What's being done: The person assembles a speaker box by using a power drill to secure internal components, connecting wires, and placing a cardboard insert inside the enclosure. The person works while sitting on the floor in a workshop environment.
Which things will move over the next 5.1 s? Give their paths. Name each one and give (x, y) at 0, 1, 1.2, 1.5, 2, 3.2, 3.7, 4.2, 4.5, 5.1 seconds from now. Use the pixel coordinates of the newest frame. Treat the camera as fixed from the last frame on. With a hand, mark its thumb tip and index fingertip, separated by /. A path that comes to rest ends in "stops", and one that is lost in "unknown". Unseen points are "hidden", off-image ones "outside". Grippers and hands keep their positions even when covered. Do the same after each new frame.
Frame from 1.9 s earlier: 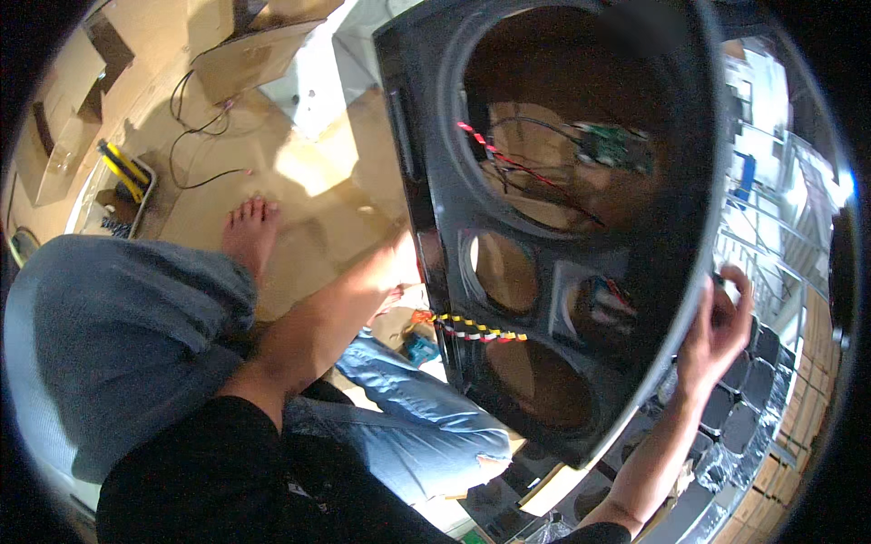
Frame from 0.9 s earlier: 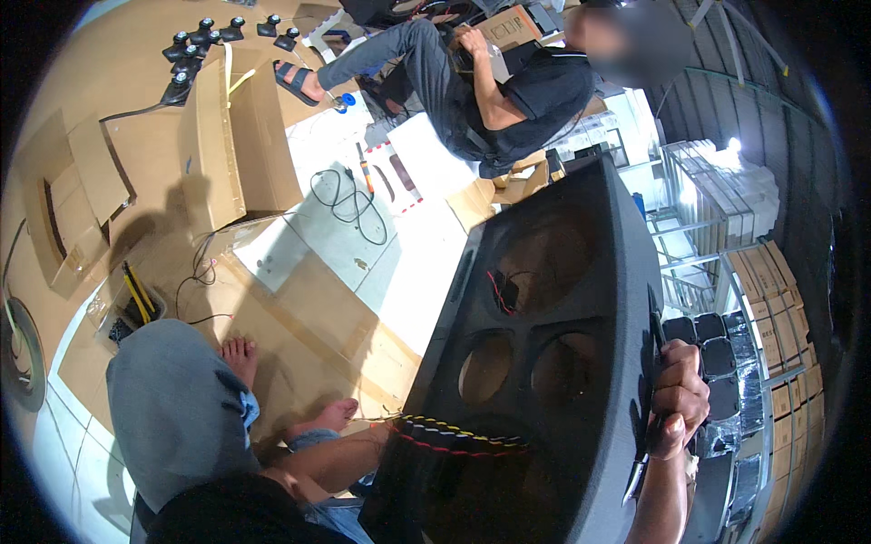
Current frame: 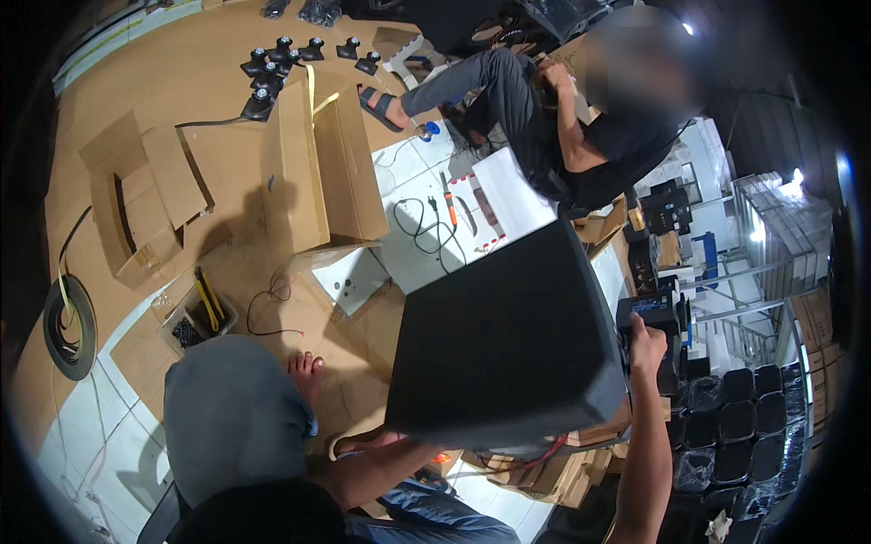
black speaker cabinet: (510, 347) (446, 353) (437, 343) (447, 349) (458, 358) (466, 377) stops
red and black wires with connectors: (544, 456) (544, 456) (544, 456) (544, 456) (544, 456) (544, 456) (442, 414) stops
left hand: (441, 402)/(452, 409) (390, 382)/(409, 384) (383, 381)/(403, 383) (382, 384)/(402, 389) (401, 422)/(404, 429) (482, 334)/(487, 302) (480, 354)/(503, 321) stops
right hand: (636, 313)/(638, 343) (512, 326)/(527, 335) (503, 325)/(522, 330) (507, 319)/(521, 324) (505, 322)/(518, 328) (502, 369)/(505, 380) (467, 378)/(472, 384) stops

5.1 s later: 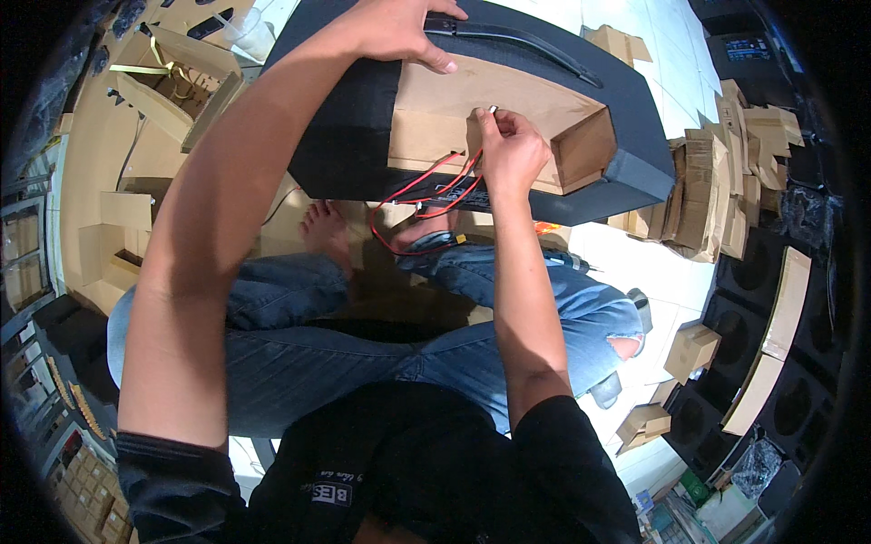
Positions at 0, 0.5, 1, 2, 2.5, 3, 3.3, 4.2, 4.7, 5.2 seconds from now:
black speaker cabinet: (470, 109) (470, 114) (469, 114) (475, 109) (472, 112) (467, 103) (467, 111) (468, 101) (469, 91) (473, 98)
left hand: (447, 68)/(456, 10) (449, 67)/(456, 11) (450, 70)/(459, 12) (442, 61)/(452, 10) (450, 69)/(454, 9) (448, 60)/(446, 5) (336, 4)/outside outside (308, 20)/outside (308, 35)/(299, 10)
right hand: (484, 114)/(498, 120) (489, 117)/(497, 122) (472, 211)/(484, 215) (488, 131)/(498, 140) (515, 148)/(516, 160) (519, 233)/(526, 221) (654, 137)/(670, 135) (657, 169)/(664, 167) (672, 144)/(667, 141) (651, 152)/(656, 149)

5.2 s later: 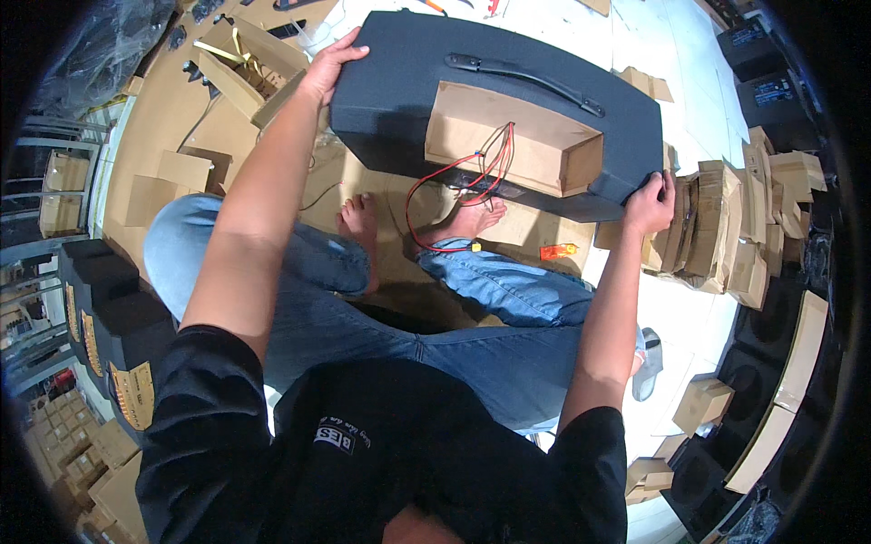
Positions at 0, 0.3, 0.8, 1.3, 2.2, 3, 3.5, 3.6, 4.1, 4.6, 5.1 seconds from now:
long cardboard box with yellow straps: (252, 71) (252, 71) (252, 71) (252, 71) (251, 80) (234, 113) (222, 117) stops
dark grey foam block: hidden hidden hidden hidden hidden (252, 121) (261, 130) (274, 122) (269, 113) (263, 103) (258, 93)
left hand: (369, 49)/(364, 29) (367, 58)/(353, 32) (321, 189)/(331, 121) (375, 353)/(377, 333) (254, 128)/(258, 111) (223, 140)/(225, 136) (256, 172)/(262, 167) (261, 152)/(264, 150) (312, 127)/(307, 130) (288, 134)/(285, 131) (246, 112)/(243, 107)
right hand: (658, 174)/(665, 173) (656, 167)/(666, 167) (582, 136)/(628, 142) (476, 208)/(489, 158) (550, 284)/(568, 268) (564, 279)/(576, 265) (571, 271)/(581, 259) (573, 276)/(583, 263) (579, 286)/(590, 274) (574, 272)/(583, 259) (573, 276)/(584, 264)

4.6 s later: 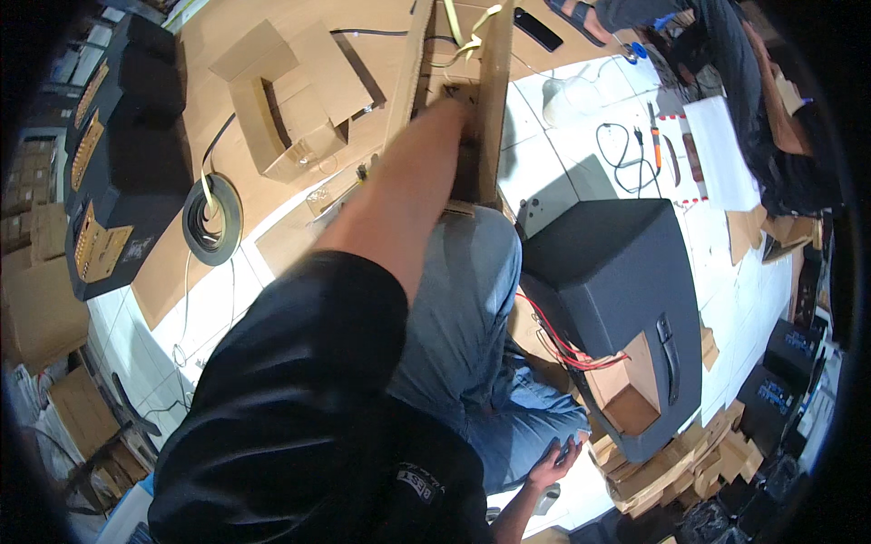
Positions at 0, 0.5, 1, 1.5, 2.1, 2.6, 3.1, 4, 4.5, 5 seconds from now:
dark grey foam block: (478, 100) (487, 88) (483, 89) (395, 185) (473, 375) (467, 402) (487, 397) (483, 356) (399, 324) (323, 264)
left hand: (454, 129)/(450, 118) (462, 98)/(460, 84) (459, 96)/(472, 57) (427, 195)/(441, 160) (483, 401)/(487, 382) (475, 418)/(477, 396) (481, 402)/(480, 390) (496, 361)/(492, 352) (408, 329)/(398, 321) (330, 260)/(327, 255)
right hand: (560, 445)/(571, 439) (557, 447)/(568, 443) (566, 453)/(576, 449) (563, 453)/(575, 449) (558, 441)/(571, 439) (497, 422)/(513, 411) (535, 436)/(543, 431) (523, 419)/(533, 414) (499, 404)/(506, 397) (403, 341)/(410, 334)

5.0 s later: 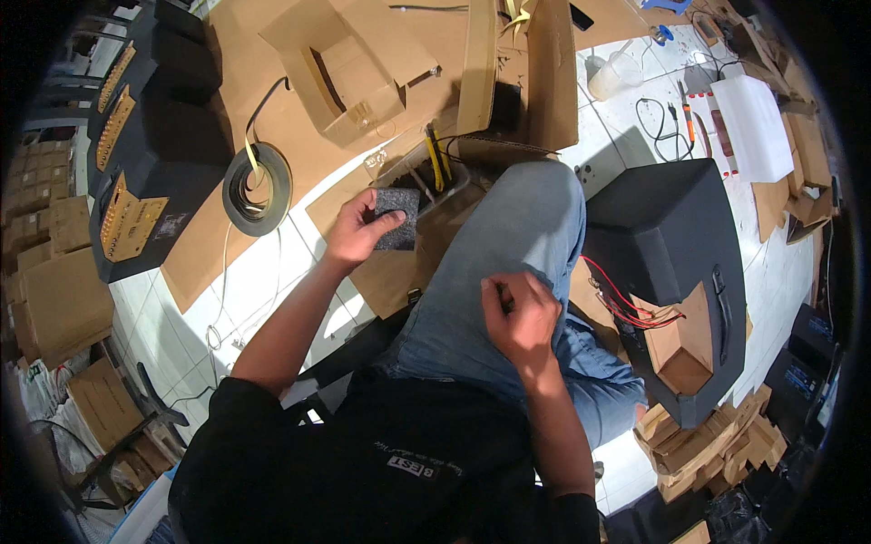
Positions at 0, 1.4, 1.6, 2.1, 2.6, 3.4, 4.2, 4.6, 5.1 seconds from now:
dark grey foam block: (393, 219) (326, 210) (465, 226) (658, 345) (663, 331) (659, 323) (663, 332) stops
yellow utility knife: (437, 159) (416, 183) (618, 323) (628, 403) (637, 381) (648, 375) (657, 364) stops
left hand: (403, 213)/(398, 209) (328, 212)/(320, 199) (464, 236)/(462, 210) (650, 347)/(663, 333) (655, 336)/(675, 321) (653, 332)/(658, 316) (655, 336)/(662, 320) stops
right hand: (487, 290)/(494, 283) (436, 222)/(436, 197) (590, 361)/(623, 335) (623, 418)/(627, 399) (626, 400)/(635, 379) (641, 387)/(634, 385) (642, 377)/(660, 375) (644, 370)/(667, 368) (644, 369)/(664, 365)

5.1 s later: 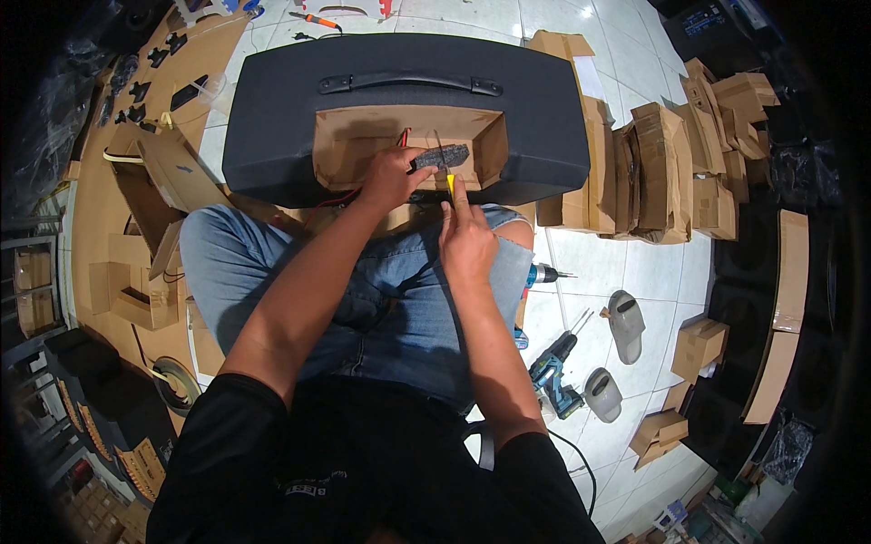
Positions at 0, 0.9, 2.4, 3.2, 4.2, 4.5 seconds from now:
dark grey foam block: (440, 158) (440, 155) (442, 157) (408, 150) (423, 163) (425, 162)
yellow utility knife: (449, 182) (449, 186) (451, 189) (462, 219) (443, 201) (437, 202)
left hand: (436, 171)/(427, 157) (433, 165)/(425, 149) (435, 164)/(424, 146) (411, 147)/(408, 140) (424, 173)/(420, 155) (424, 174)/(419, 155)
right hand: (447, 206)/(460, 176) (453, 221)/(460, 183) (451, 213)/(462, 181) (455, 238)/(471, 206) (440, 231)/(454, 198) (436, 234)/(449, 199)

